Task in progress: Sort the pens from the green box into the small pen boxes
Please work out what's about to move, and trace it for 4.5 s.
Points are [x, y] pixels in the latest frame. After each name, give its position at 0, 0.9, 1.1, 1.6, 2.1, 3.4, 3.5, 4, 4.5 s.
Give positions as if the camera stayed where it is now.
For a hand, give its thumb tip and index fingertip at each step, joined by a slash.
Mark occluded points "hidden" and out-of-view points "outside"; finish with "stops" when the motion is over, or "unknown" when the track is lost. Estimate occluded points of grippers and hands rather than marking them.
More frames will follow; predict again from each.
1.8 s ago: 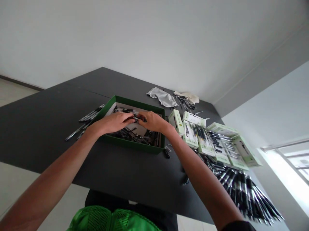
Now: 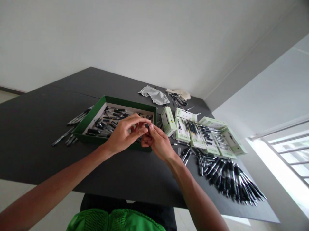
clear pen cap with black clip: [146, 125] [144, 127] [146, 130] [133, 114] [136, 116] [130, 123] [130, 123] [136, 116] [140, 120]
clear pen cap with black clip: hidden hidden hidden [142, 138] [169, 161] [157, 165] [157, 165] [153, 134] [208, 143]
left hand: [149, 128]/[151, 125] [147, 130]/[145, 134] [146, 127]/[147, 131] [134, 110]/[136, 116] [137, 113]/[138, 118] [139, 120]/[132, 128] [140, 120]/[132, 127] [137, 113]/[138, 117] [141, 118]/[142, 122]
right hand: [149, 125]/[145, 130] [145, 128]/[148, 143] [150, 123]/[149, 141] [146, 137]/[139, 143] [166, 163]/[166, 162] [155, 167]/[156, 164] [155, 166]/[154, 164] [153, 135]/[152, 135] [203, 142]/[202, 142]

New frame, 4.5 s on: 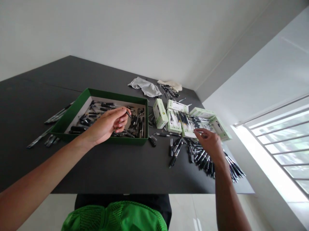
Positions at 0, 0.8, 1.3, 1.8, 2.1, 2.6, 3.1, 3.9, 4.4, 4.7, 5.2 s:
clear pen cap with black clip: [198, 132] [174, 125] [153, 120] [136, 120] [133, 124] [133, 126] [135, 120] [139, 126] stops
left hand: [130, 111]/[130, 115] [130, 112]/[131, 117] [131, 113]/[134, 119] [131, 117]/[136, 118] [130, 117]/[137, 120] [131, 119]/[136, 121] [133, 119]/[138, 117] [137, 126]/[137, 126] [137, 125]/[135, 128] [137, 125]/[136, 125] [137, 127]/[136, 128]
right hand: [194, 132]/[193, 132] [188, 127]/[183, 122] [154, 120]/[150, 119] [130, 125]/[133, 112] [127, 126]/[135, 110] [130, 129]/[138, 106] [132, 125]/[138, 104] [139, 129]/[142, 103] [140, 125]/[136, 124] [140, 125]/[136, 123] [141, 127]/[137, 125]

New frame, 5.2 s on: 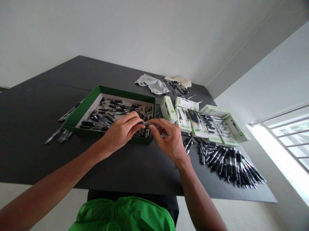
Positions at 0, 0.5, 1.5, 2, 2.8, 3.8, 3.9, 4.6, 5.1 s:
clear pen cap with black clip: [147, 124] [147, 127] [168, 111] hidden hidden hidden hidden hidden hidden
left hand: [145, 126]/[144, 127] [145, 129]/[145, 127] [144, 123]/[147, 120] [143, 122]/[147, 119] [144, 121]/[141, 128] [126, 103]/[137, 116] [126, 103]/[135, 115] [122, 109]/[125, 110] [110, 100]/[108, 111]
right hand: [149, 126]/[146, 124] [149, 129]/[147, 132] [166, 111]/[169, 120] [162, 108]/[163, 109] [146, 123]/[145, 119] [162, 105]/[161, 105] [162, 105]/[161, 106] [146, 113]/[140, 114] [133, 110]/[131, 112]

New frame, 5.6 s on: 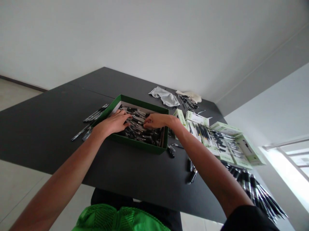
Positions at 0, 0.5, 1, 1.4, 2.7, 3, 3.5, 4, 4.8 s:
left hand: [129, 123]/[132, 118] [131, 123]/[132, 125] [129, 120]/[130, 116] [128, 123]/[128, 118] [128, 121]/[128, 123] [129, 125]/[128, 126] [127, 122]/[128, 120] [121, 125]/[125, 122] [122, 122]/[125, 120]
right hand: [145, 125]/[145, 127] [148, 109]/[150, 115] [151, 116]/[147, 115] [145, 119]/[141, 115] [138, 132]/[132, 131] [137, 133]/[136, 136] [132, 129]/[129, 132] [131, 129]/[128, 129] [125, 127]/[123, 129]

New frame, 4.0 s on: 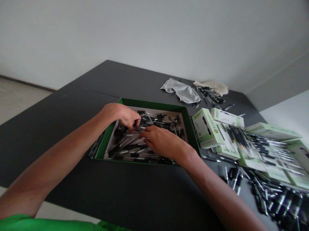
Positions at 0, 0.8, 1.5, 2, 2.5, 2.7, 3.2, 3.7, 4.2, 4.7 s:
clear pen cap: hidden [129, 133] [199, 120] hidden hidden hidden hidden hidden hidden hidden
clear pen cap with black clip: hidden hidden hidden hidden hidden [151, 121] [200, 183] [187, 183] [187, 184] [185, 190]
left hand: [132, 133]/[136, 128] [133, 128]/[136, 125] [133, 128]/[135, 124] [129, 122]/[135, 125] [130, 122]/[136, 124] [132, 127]/[136, 124] stops
right hand: [146, 140]/[141, 139] [137, 138]/[135, 140] [198, 122]/[198, 119] [125, 130]/[128, 128] unknown

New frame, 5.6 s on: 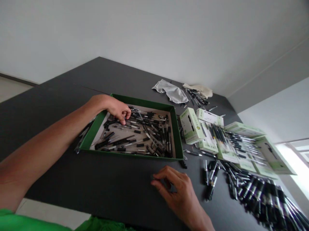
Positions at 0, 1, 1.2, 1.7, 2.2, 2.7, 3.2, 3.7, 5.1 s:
clear pen cap with black clip: [154, 178] hidden hidden hidden hidden [162, 187] [163, 182] [163, 177] [167, 149]
right hand: [152, 181]/[154, 182] [147, 186]/[147, 187] [147, 186]/[147, 187] [147, 186]/[145, 184] [147, 185]/[146, 184] [156, 186]/[155, 187] [165, 187]/[159, 181] [171, 178]/[163, 174] [167, 154]/[166, 151]

